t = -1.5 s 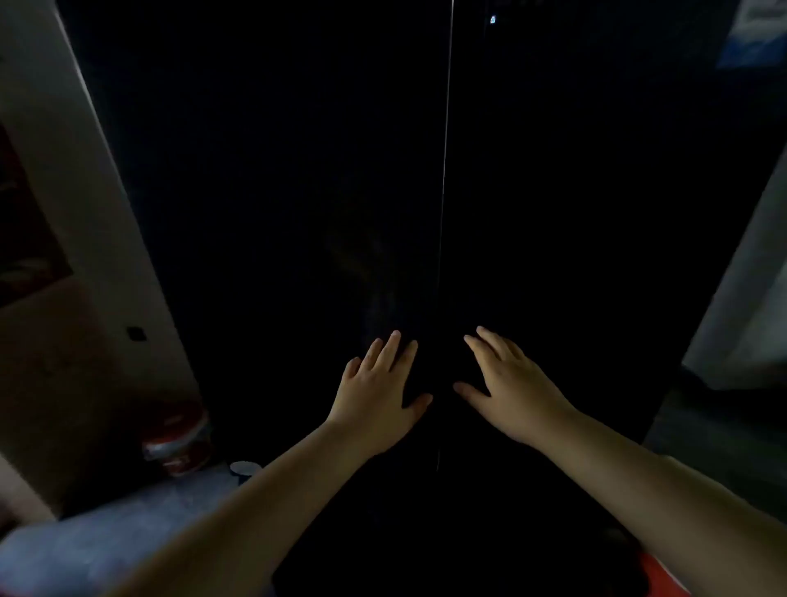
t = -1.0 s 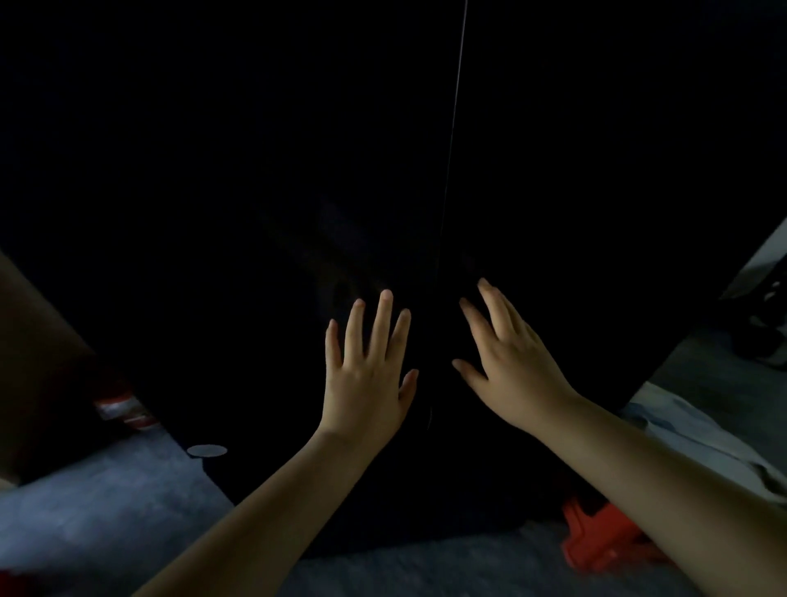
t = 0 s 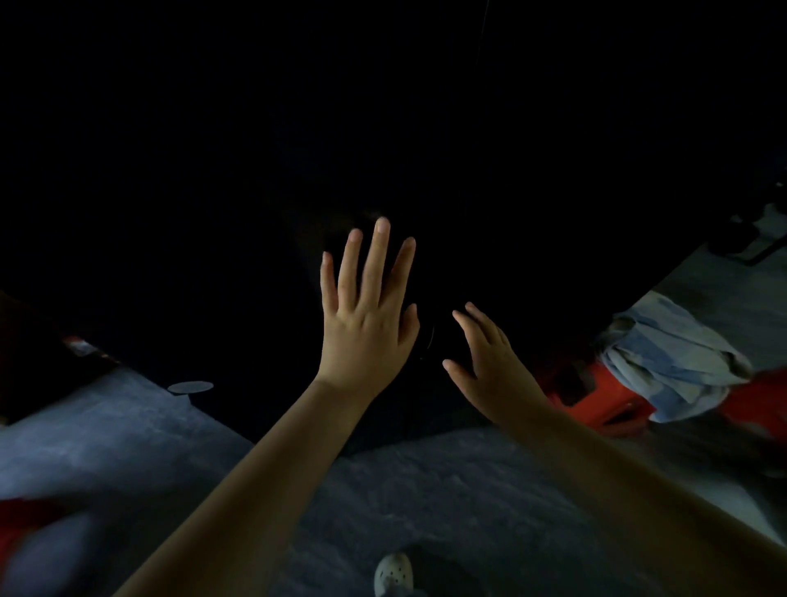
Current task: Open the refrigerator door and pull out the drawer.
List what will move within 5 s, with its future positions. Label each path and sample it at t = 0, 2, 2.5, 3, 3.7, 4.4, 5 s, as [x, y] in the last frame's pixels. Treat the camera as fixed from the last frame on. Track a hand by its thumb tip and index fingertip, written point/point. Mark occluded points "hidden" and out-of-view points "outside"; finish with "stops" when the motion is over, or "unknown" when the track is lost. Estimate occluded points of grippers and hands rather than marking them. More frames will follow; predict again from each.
black refrigerator door with cola bottle rack: [234, 185] [286, 256] [253, 271] [250, 290] [272, 310] [259, 297] [123, 390]
black refrigerator door with empty racks: [603, 166] [589, 231] [620, 250] [633, 265] [660, 254] [726, 289] outside
left hand: [409, 301]/[400, 241] [353, 373]/[391, 375] [349, 435]/[382, 421] [396, 530]/[396, 486] [467, 554]/[451, 522] [423, 515]/[430, 453] [462, 555]/[465, 491]
right hand: [443, 358]/[456, 306] [494, 349]/[460, 364] [538, 391]/[503, 406] [555, 422]/[527, 428] [567, 510]/[556, 516] [547, 511]/[533, 454] [516, 547]/[506, 478]

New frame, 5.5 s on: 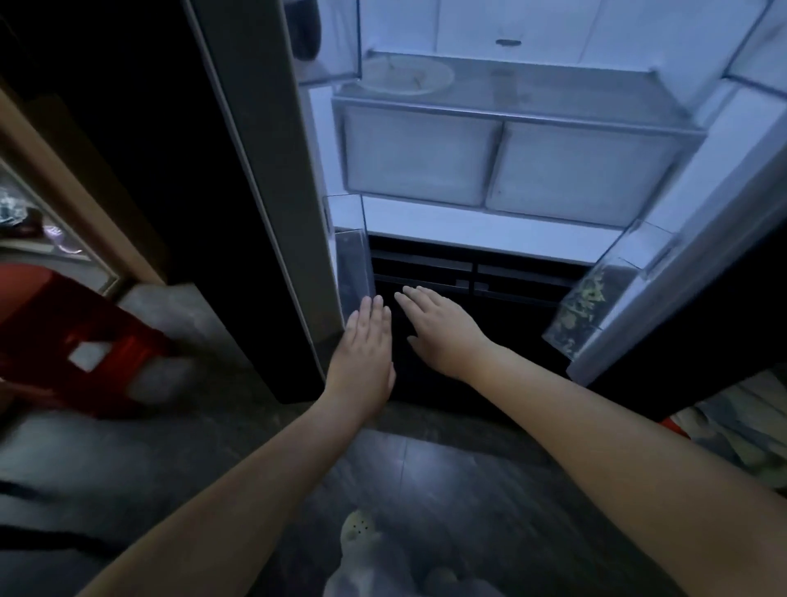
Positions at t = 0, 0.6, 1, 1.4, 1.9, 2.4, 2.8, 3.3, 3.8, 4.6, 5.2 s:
black refrigerator door with cola bottle rack: [240, 185] [194, 188] [183, 179] [173, 151] [194, 158] [265, 235] stops
black refrigerator door with empty racks: [701, 265] [701, 265] [701, 265] [701, 265] [701, 265] [701, 265] [701, 265] [701, 265] [654, 99] [785, 205] outside
left hand: [392, 351]/[382, 299] [300, 373]/[280, 322] [224, 366]/[204, 325] [170, 342]/[142, 301] [168, 352]/[144, 307] [212, 335]/[189, 279] [348, 297]/[349, 249] [442, 283]/[455, 240] [468, 262]/[497, 229] [531, 300]/[571, 289] [603, 348]/[644, 354]
right hand: [406, 334]/[398, 286] [326, 333]/[295, 298] [265, 334]/[228, 300] [213, 323]/[175, 284] [206, 320]/[165, 280] [237, 319]/[214, 264] [395, 293]/[399, 240] [487, 291]/[497, 245] [498, 278]/[505, 245] [523, 343]/[563, 307] [628, 393]/[649, 384]

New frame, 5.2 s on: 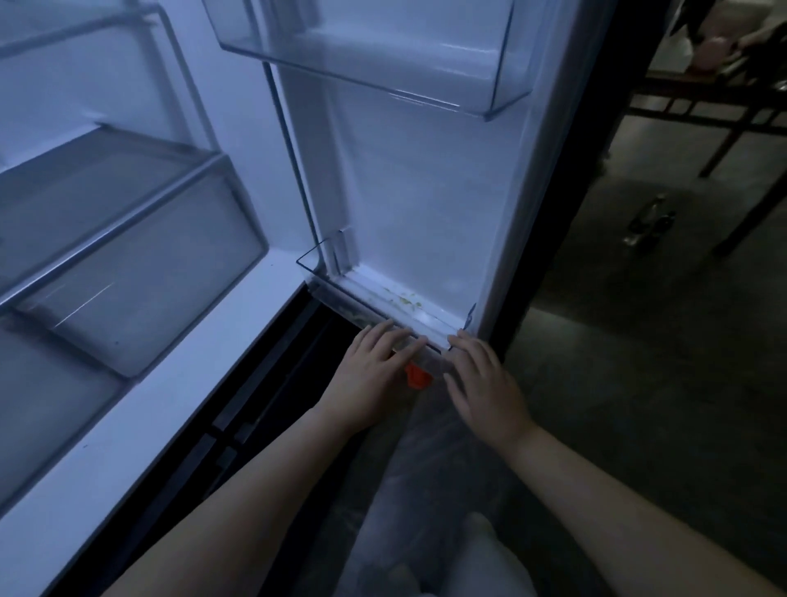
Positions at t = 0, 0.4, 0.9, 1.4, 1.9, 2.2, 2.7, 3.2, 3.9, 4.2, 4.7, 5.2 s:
black refrigerator door with empty racks: [424, 179] [424, 155] [414, 146] [395, 141] [376, 150] [389, 251] stops
clean clear-front fridge drawer: [49, 400] [49, 400] [49, 400] [49, 400] [49, 400] [49, 400] [49, 400] [49, 400] [49, 400] [49, 400] outside outside
clear-front fridge drawer with red scraps: [145, 271] [145, 271] [145, 271] [145, 271] [145, 271] [145, 271] [145, 271] [145, 271] [145, 271] [145, 271] [187, 257] [195, 256]
left hand: [406, 375]/[420, 340] [460, 337]/[469, 304] [499, 302]/[496, 268] [514, 263]/[512, 223] [509, 286]/[503, 225] [510, 277]/[502, 233] [342, 265]/[318, 229] [93, 351]/[22, 310] [40, 355]/outside outside outside outside
right hand: [449, 375]/[446, 354] [493, 326]/[495, 313] [519, 277]/[520, 271] [525, 244]/[523, 232] [522, 238]/[521, 228] [520, 239]/[518, 219] [387, 233]/[367, 207] [145, 287]/[104, 254] [89, 308]/[41, 276] [124, 288]/[122, 288] [114, 273]/[106, 274] [139, 282]/[129, 283]

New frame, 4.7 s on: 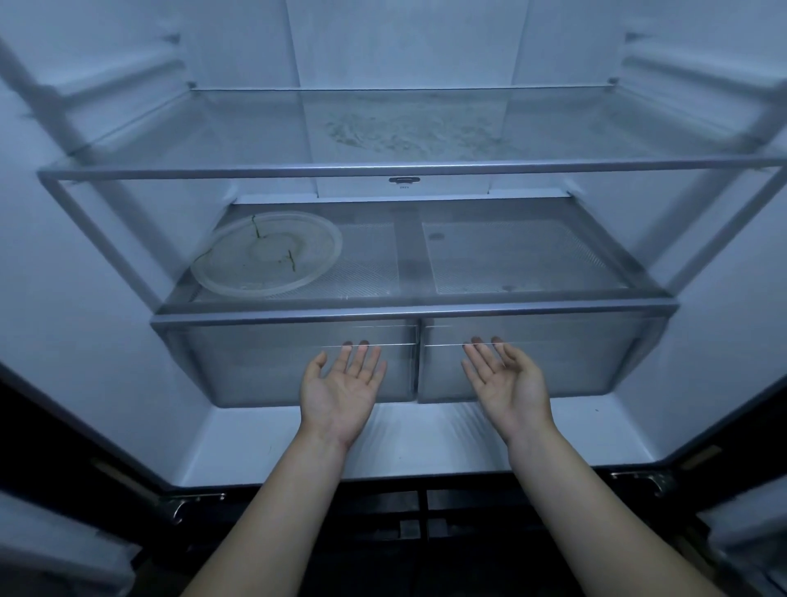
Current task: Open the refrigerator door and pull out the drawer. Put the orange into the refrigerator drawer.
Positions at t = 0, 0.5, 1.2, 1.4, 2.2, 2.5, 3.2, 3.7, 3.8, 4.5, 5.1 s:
clean clear-front fridge drawer: [295, 361] [287, 375] [278, 409] [276, 415] [274, 417] [274, 417] [274, 417] [274, 417] [274, 417] [274, 417] hidden
clear-front fridge drawer with red scraps: [541, 354] [556, 371] [593, 419] [600, 431] [605, 462] [605, 462] [605, 462] [605, 462] [605, 462] hidden hidden
left hand: [334, 351]/[359, 342] [333, 383]/[357, 372] [338, 462]/[363, 437] [342, 482]/[365, 452] [344, 523]/[359, 484] [403, 496]/[389, 441] [420, 496]/[395, 436] outside/[287, 549] outside unknown
right hand: [493, 345]/[487, 340] [505, 374]/[497, 366] [534, 439]/[518, 427] [540, 457]/[523, 442] [551, 493]/[525, 471] [526, 495]/[516, 455] [499, 491]/[500, 439] [433, 572]/[421, 496] outside/[360, 540] unknown

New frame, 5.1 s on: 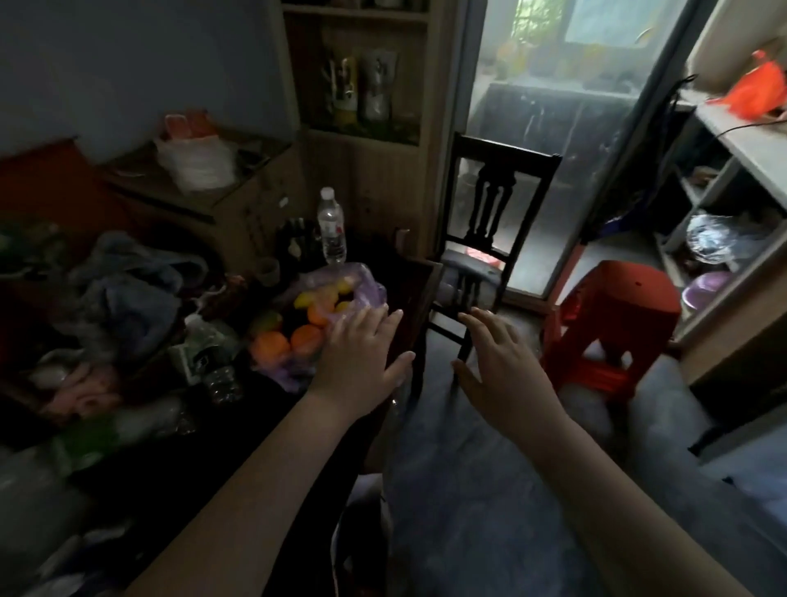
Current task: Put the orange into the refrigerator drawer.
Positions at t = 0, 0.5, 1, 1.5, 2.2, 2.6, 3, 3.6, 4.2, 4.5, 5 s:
orange: [269, 348] [269, 348] [269, 348] [269, 348] [258, 347] [260, 354] [273, 331] [348, 274] [497, 364] [611, 425] outside
orange: [306, 340] [306, 340] [306, 340] [306, 340] [305, 339] [310, 340] [307, 316] [385, 269] [557, 383] [694, 472] outside
left hand: [411, 351]/[397, 310] [374, 329]/[348, 304] [341, 350]/[309, 335] [302, 339]/[293, 329] [273, 349]/[262, 330] [273, 364]/[253, 335] [286, 345]/[265, 312] [357, 292]/[345, 252] [499, 401]/[510, 333] [601, 474]/[634, 400] outside
right hand: [453, 363]/[464, 315] [421, 317]/[414, 285] [368, 323]/[347, 301] [320, 323]/[295, 308] [302, 340]/[290, 320] [305, 346]/[295, 320] [304, 322]/[296, 293] [383, 284]/[382, 246] [544, 409]/[566, 347] [665, 499]/[718, 429] outside

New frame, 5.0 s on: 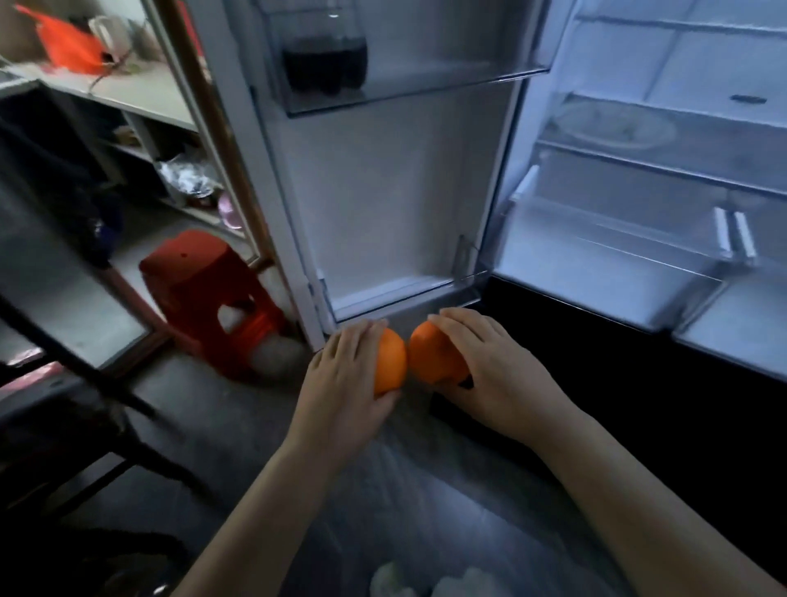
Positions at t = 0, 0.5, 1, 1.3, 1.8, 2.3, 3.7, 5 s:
orange: [376, 359] [532, 314] [664, 274] [678, 229] [633, 176] [589, 215] [592, 220] hidden
orange: [438, 352] [599, 321] [737, 284] [742, 239] [690, 181] [637, 220] [629, 225] hidden
left hand: [399, 393]/[381, 322] [542, 352]/[547, 276] [660, 314]/[677, 247] [667, 266]/[690, 208] [625, 204]/[644, 165] [587, 233]/[595, 214] [618, 210]/[610, 194] [400, 334]/[343, 295]
right hand: [435, 382]/[430, 312] [583, 354]/[597, 282] [716, 316]/[732, 250] [720, 269]/[737, 211] [677, 206]/[682, 164] [629, 233]/[629, 213] [623, 210]/[621, 190] [422, 321]/[392, 261]

